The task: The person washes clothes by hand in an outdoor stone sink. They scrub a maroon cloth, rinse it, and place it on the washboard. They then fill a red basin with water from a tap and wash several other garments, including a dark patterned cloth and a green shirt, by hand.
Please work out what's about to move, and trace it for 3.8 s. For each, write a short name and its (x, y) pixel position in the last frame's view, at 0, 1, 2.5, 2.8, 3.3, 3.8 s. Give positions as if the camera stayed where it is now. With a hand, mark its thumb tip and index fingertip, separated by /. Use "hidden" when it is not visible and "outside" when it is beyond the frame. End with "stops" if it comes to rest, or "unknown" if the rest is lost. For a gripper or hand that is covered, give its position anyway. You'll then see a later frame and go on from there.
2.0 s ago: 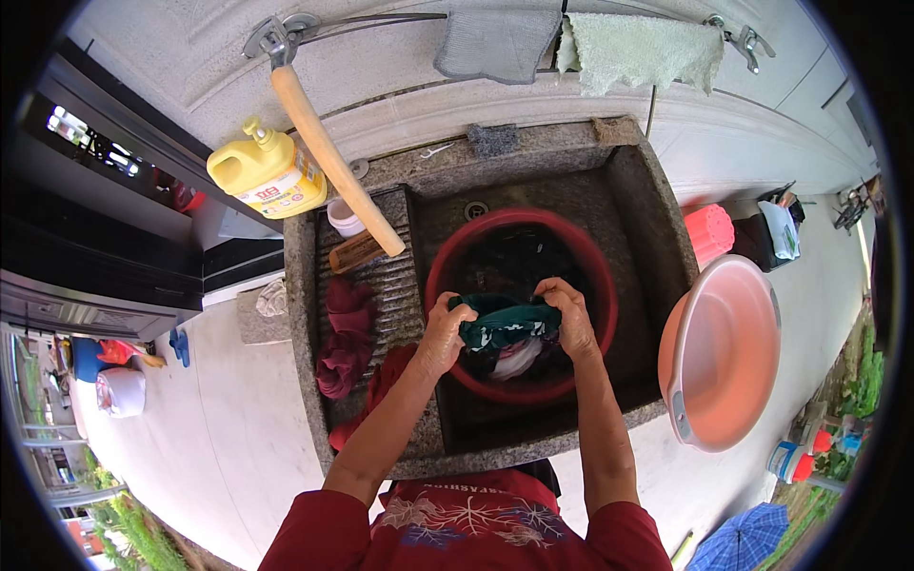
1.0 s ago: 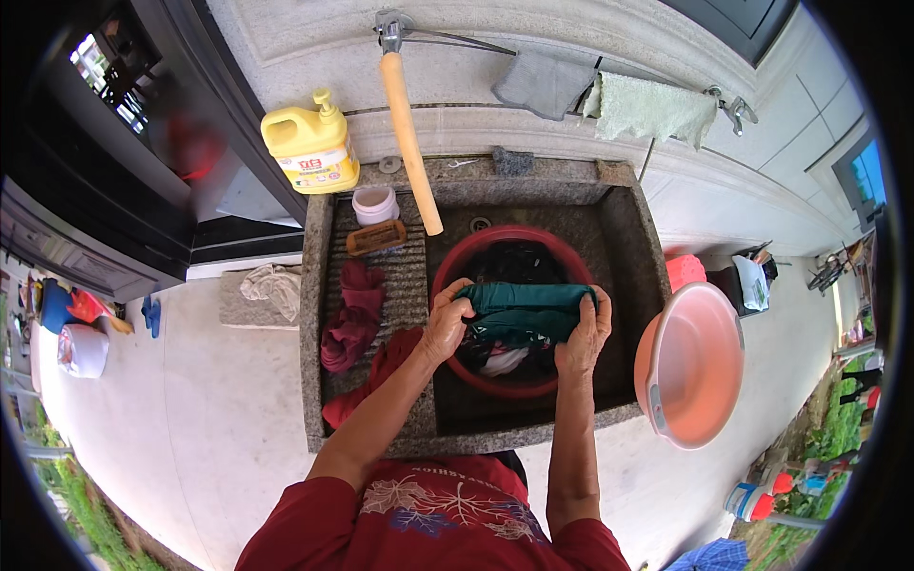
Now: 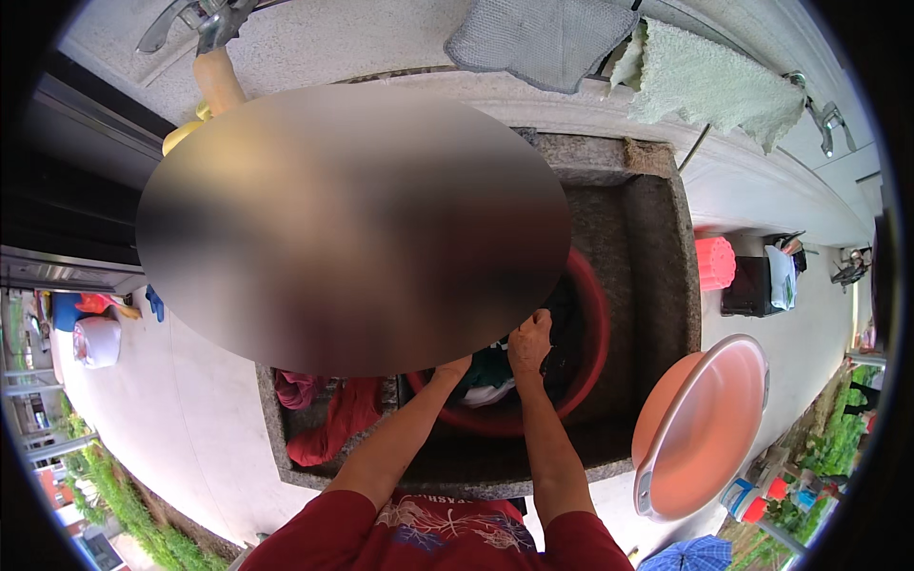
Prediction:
dark green garment with white stripes: (490, 365) (509, 330) (567, 348) (493, 327) (488, 307) (478, 331)
left hand: (468, 330)/(460, 311) (417, 293)/(427, 297) (463, 346)/(456, 295) (494, 369)/(478, 318) (512, 345)/(501, 332) (469, 373)/(462, 359)
right hand: (520, 318)/(522, 309) (614, 310)/(617, 291) (725, 337)/(707, 324) (508, 341)/(509, 341) (474, 366)/(510, 285) (497, 351)/(493, 321)

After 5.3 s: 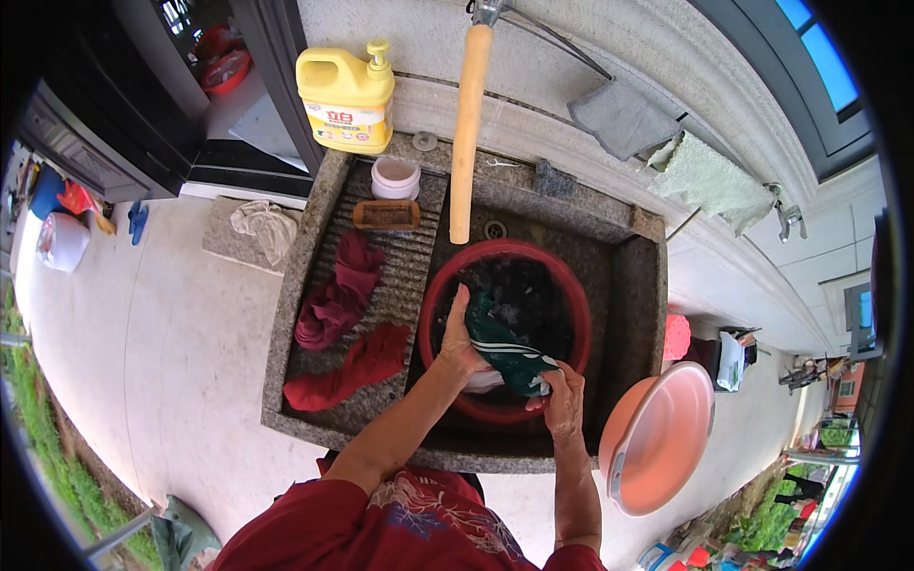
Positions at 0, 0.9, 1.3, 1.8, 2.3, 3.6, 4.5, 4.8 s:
dark green garment with white stripes: (507, 351) (520, 358) (530, 350) (513, 350) (513, 375) (498, 370) (560, 332) (547, 336)
left hand: (462, 283)/(506, 291) (481, 316)/(497, 316) (527, 380)/(533, 325) (528, 354)/(520, 346) (502, 349)/(534, 391) (527, 332)/(537, 370) (569, 385)/(560, 333) (535, 370)/(527, 352)
right hand: (545, 371)/(537, 367) (582, 340)/(572, 326) (567, 308)/(553, 301) (535, 304)/(529, 287) (563, 314)/(554, 292) (542, 344)/(542, 325) (577, 341)/(579, 329) (551, 354)/(556, 335)

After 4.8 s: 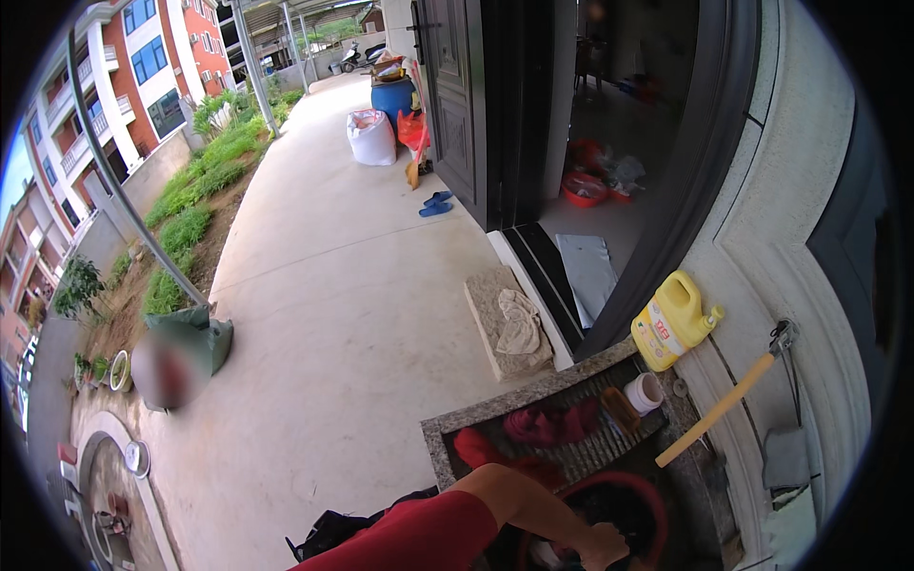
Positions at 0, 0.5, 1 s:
dark green garment with white stripes: (620, 562) (582, 560) outside
left hand: outside/(598, 561) (570, 553)/(583, 547) outside/(613, 566)
right hand: outside/(622, 567) (572, 563)/(586, 554) outside

